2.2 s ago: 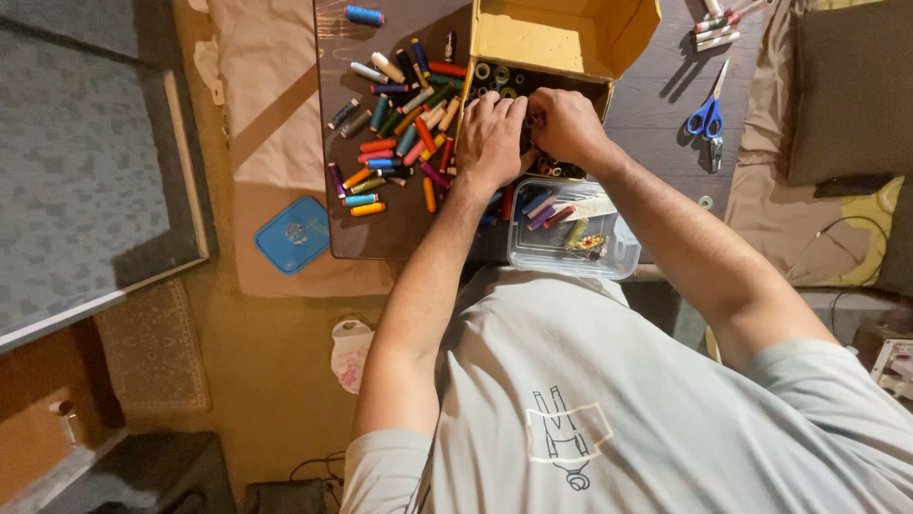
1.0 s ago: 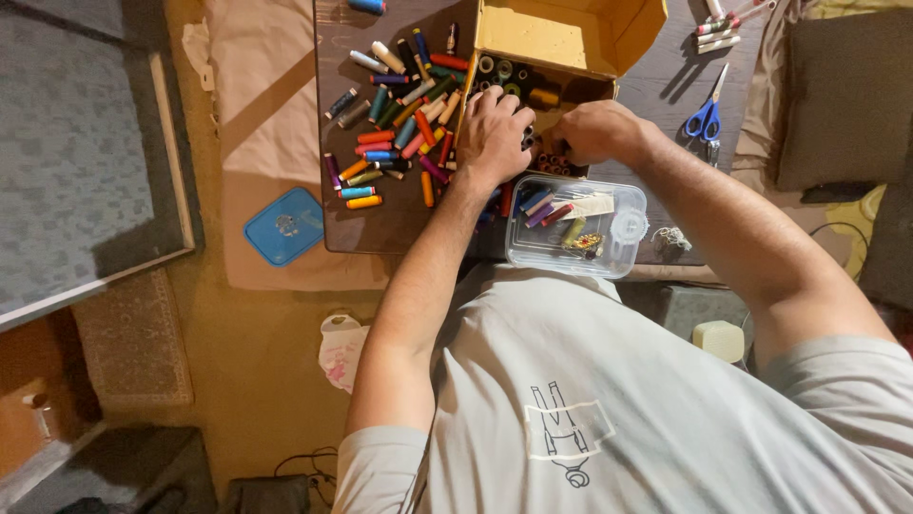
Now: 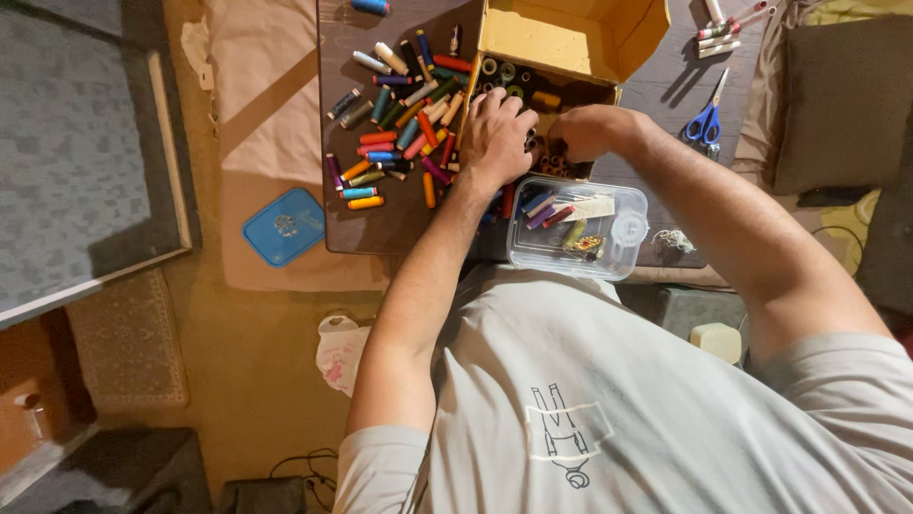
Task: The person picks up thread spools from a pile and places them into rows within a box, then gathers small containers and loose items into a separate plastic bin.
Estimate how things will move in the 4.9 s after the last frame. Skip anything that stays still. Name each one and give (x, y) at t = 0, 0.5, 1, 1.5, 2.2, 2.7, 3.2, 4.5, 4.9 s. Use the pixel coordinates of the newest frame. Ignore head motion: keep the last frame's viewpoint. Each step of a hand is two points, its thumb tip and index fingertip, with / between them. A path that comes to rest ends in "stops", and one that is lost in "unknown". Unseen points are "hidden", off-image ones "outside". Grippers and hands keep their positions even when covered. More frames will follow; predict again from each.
left hand: (521, 143)/(531, 125) (520, 141)/(532, 125) (539, 142)/(536, 108) (463, 178)/(457, 162) (459, 221)/(452, 209) (462, 224)/(453, 212) (460, 225)/(452, 212) (461, 227)/(452, 214) (394, 213)/(373, 194)
right hand: (575, 154)/(564, 148) (575, 153)/(556, 144) (564, 141)/(544, 123) (543, 108)/(545, 84) (533, 126)/(536, 110) (531, 124)/(531, 114) (529, 121)/(534, 113) (536, 116)/(536, 108) (495, 153)/(494, 143)

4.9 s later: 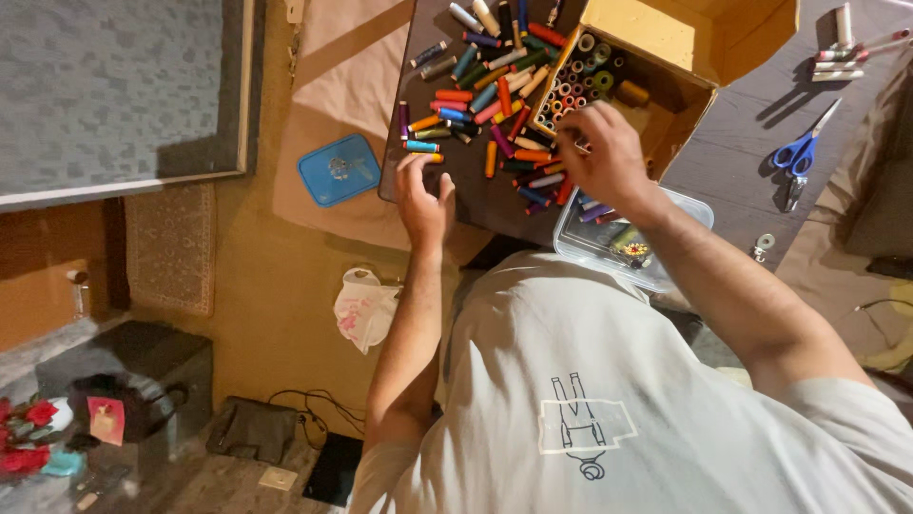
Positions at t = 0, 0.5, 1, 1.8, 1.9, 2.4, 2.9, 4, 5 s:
bunch of thread spools (yellow, olive, blue, dark): (425, 136) (421, 138) (432, 133) (437, 165) (451, 171) (503, 223) (524, 264) (560, 282) (644, 139)
pink thread spool: (449, 106) hidden hidden (487, 105) (490, 117) (609, 115) stops
left hand: (445, 175)/(429, 152) (410, 146)/(412, 110) (420, 126)/(420, 118) (433, 149)/(437, 132) (438, 150)/(454, 133) (493, 193)/(518, 180) (542, 291)/(551, 222) (567, 311)/(576, 214) (518, 192)/(548, 198)
right hand: (562, 134)/(564, 123) (452, 142)/(439, 82) (443, 131)/(447, 100) (467, 135)/(484, 112) (469, 149)/(488, 125) (522, 204)/(513, 164) (547, 268)/(541, 237) (547, 302)/(539, 262) (626, 152)/(626, 125)

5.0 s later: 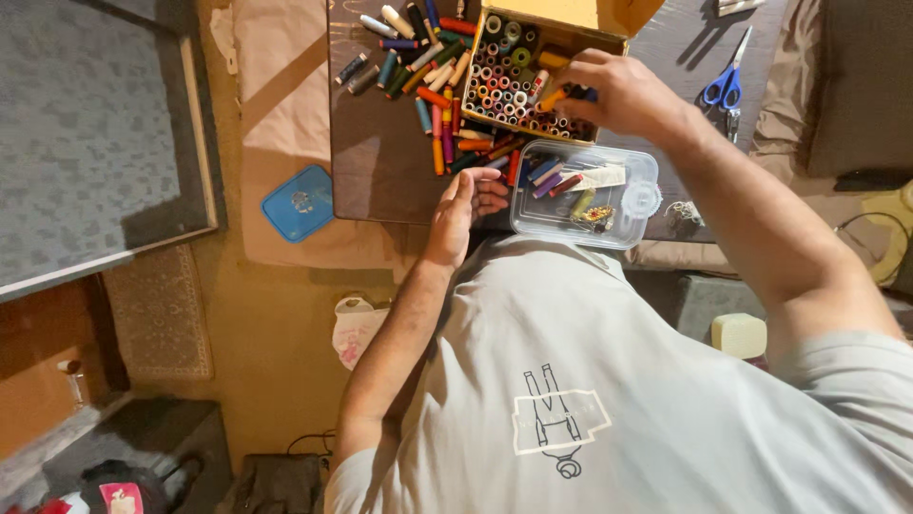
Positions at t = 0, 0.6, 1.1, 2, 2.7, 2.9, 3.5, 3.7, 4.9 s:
bunch of thread spools (yellow, olive, blue, dark): (568, 97) (568, 106) (570, 102) (576, 113) stops
left hand: (460, 174)/(495, 176) (445, 194)/(482, 194) (513, 182)/(513, 168) (554, 135)/(545, 130) (560, 136)/(552, 120) (562, 140)/(546, 128) (563, 140)/(540, 142) (564, 139)/(542, 138) (491, 157)/(484, 129)
right hand: (556, 115)/(550, 89) (567, 123)/(546, 99) (574, 123)/(548, 102) (597, 126)/(564, 107) (587, 120)/(556, 110) (579, 116)/(570, 108) (575, 108)/(571, 102) (580, 114)/(570, 101) (554, 94)/(549, 103)

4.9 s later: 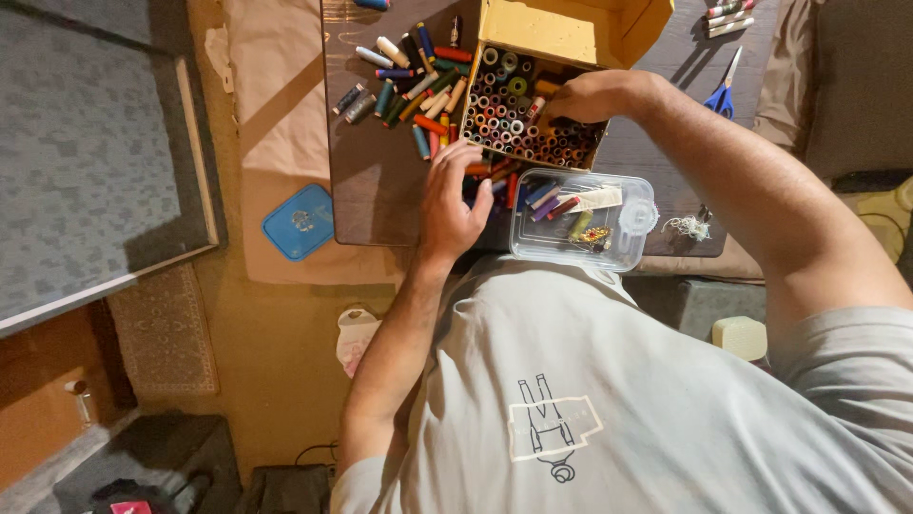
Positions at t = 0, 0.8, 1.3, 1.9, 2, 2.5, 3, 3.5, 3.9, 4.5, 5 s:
bunch of thread spools (orange, yellow, blue, lilac): (494, 174) (494, 174) (494, 174) (494, 174) (494, 174) (478, 182) (483, 180) (479, 188) (483, 190) (489, 191) (455, 189)
left hand: (485, 180)/(477, 154) (444, 234)/(432, 219) (446, 234)/(433, 219) (446, 236)/(433, 221) (447, 236)/(434, 220) (509, 211)/(499, 162) (511, 193)/(512, 167) (499, 190)/(503, 167) (506, 200)/(506, 184) (509, 183)/(503, 181) (398, 140)/(424, 151)
right hand: (546, 112)/(542, 120) (551, 102)/(543, 92) (543, 103)/(534, 88) (541, 106)/(531, 89) (543, 105)/(532, 89) (575, 100)/(558, 78) (606, 120)/(596, 97) (603, 127)/(600, 107) (623, 134)/(619, 110) (589, 158)/(587, 147) (488, 210)/(487, 173)

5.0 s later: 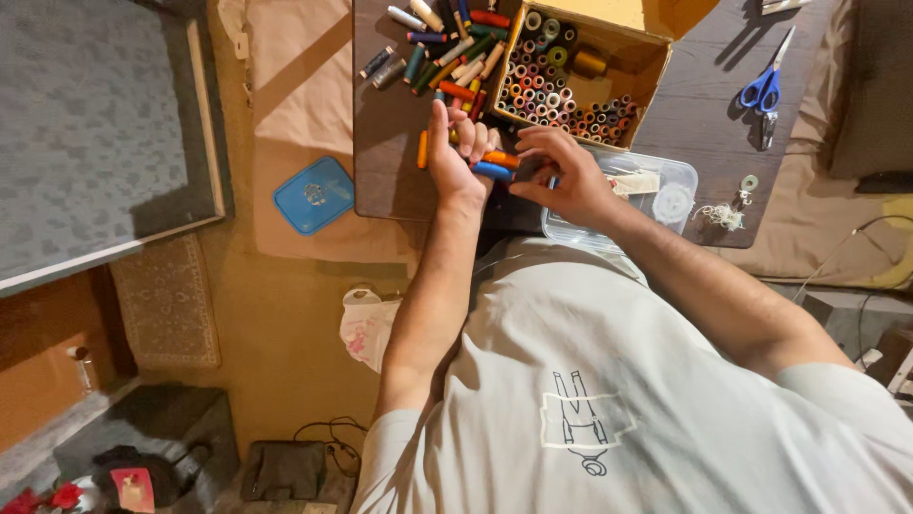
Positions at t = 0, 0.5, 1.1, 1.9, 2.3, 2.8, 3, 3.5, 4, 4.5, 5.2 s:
bunch of thread spools (orange, yellow, blue, lilac): (491, 163) (485, 150) (513, 132) (432, 151) (425, 189) (459, 185) (449, 188) (436, 188) (524, 103) (613, 47) (613, 90)
dark green thread spool: (478, 157) (478, 157) (478, 157) (478, 157) (478, 157) (467, 170) (463, 175) (479, 153) (567, 122) (676, 37) hidden
red thread spool: hidden hidden hidden (499, 168) (492, 166) (483, 163) (445, 183) (431, 184) (527, 104) hidden hidden
left hand: (431, 107)/(457, 121) (435, 111)/(468, 117) (459, 117)/(488, 100) (398, 138)/(409, 114) (401, 179)/(402, 161) (413, 173)/(444, 154) (407, 173)/(434, 159) (396, 176)/(416, 160) (543, 110)/(533, 91) (639, 57)/(632, 27) (628, 110)/(632, 51)
right hand: (520, 188)/(523, 148) (510, 175)/(508, 139) (522, 154)/(531, 125) (505, 185)/(502, 156) (488, 187)/(495, 157) (475, 179)/(481, 144) (468, 162)/(471, 134) (484, 164)/(483, 134) (554, 142)/(555, 96) (637, 69)/(651, 27) (640, 93)/(645, 65)

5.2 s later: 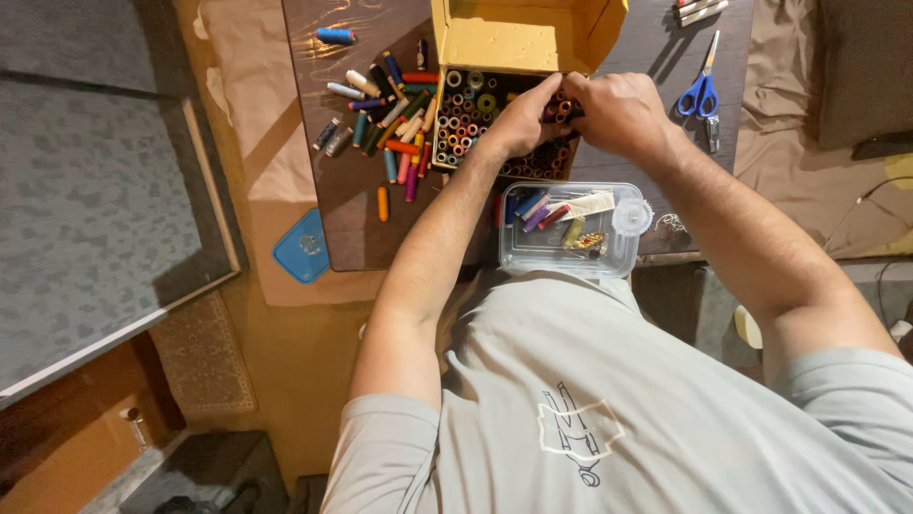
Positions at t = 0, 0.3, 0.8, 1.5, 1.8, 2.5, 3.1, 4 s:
bunch of thread spools (orange, yellow, blue, lilac): (562, 110) (562, 114) (562, 116) (550, 120) (545, 120) (558, 121) (552, 125) (526, 127)
left hand: (574, 131)/(567, 75) (575, 142)/(571, 99) (564, 88)/(571, 94) (553, 64)/(552, 76) (551, 61)/(561, 80) (557, 73)/(559, 97) (524, 74)/(553, 91) (387, 231)/(400, 228)
right hand: (576, 118)/(574, 91) (578, 128)/(571, 99) (562, 132)/(572, 109) (559, 129)/(553, 116) (559, 140)/(549, 129) (609, 92)/(596, 82) (598, 96)/(587, 81) (532, 88)/(532, 92)

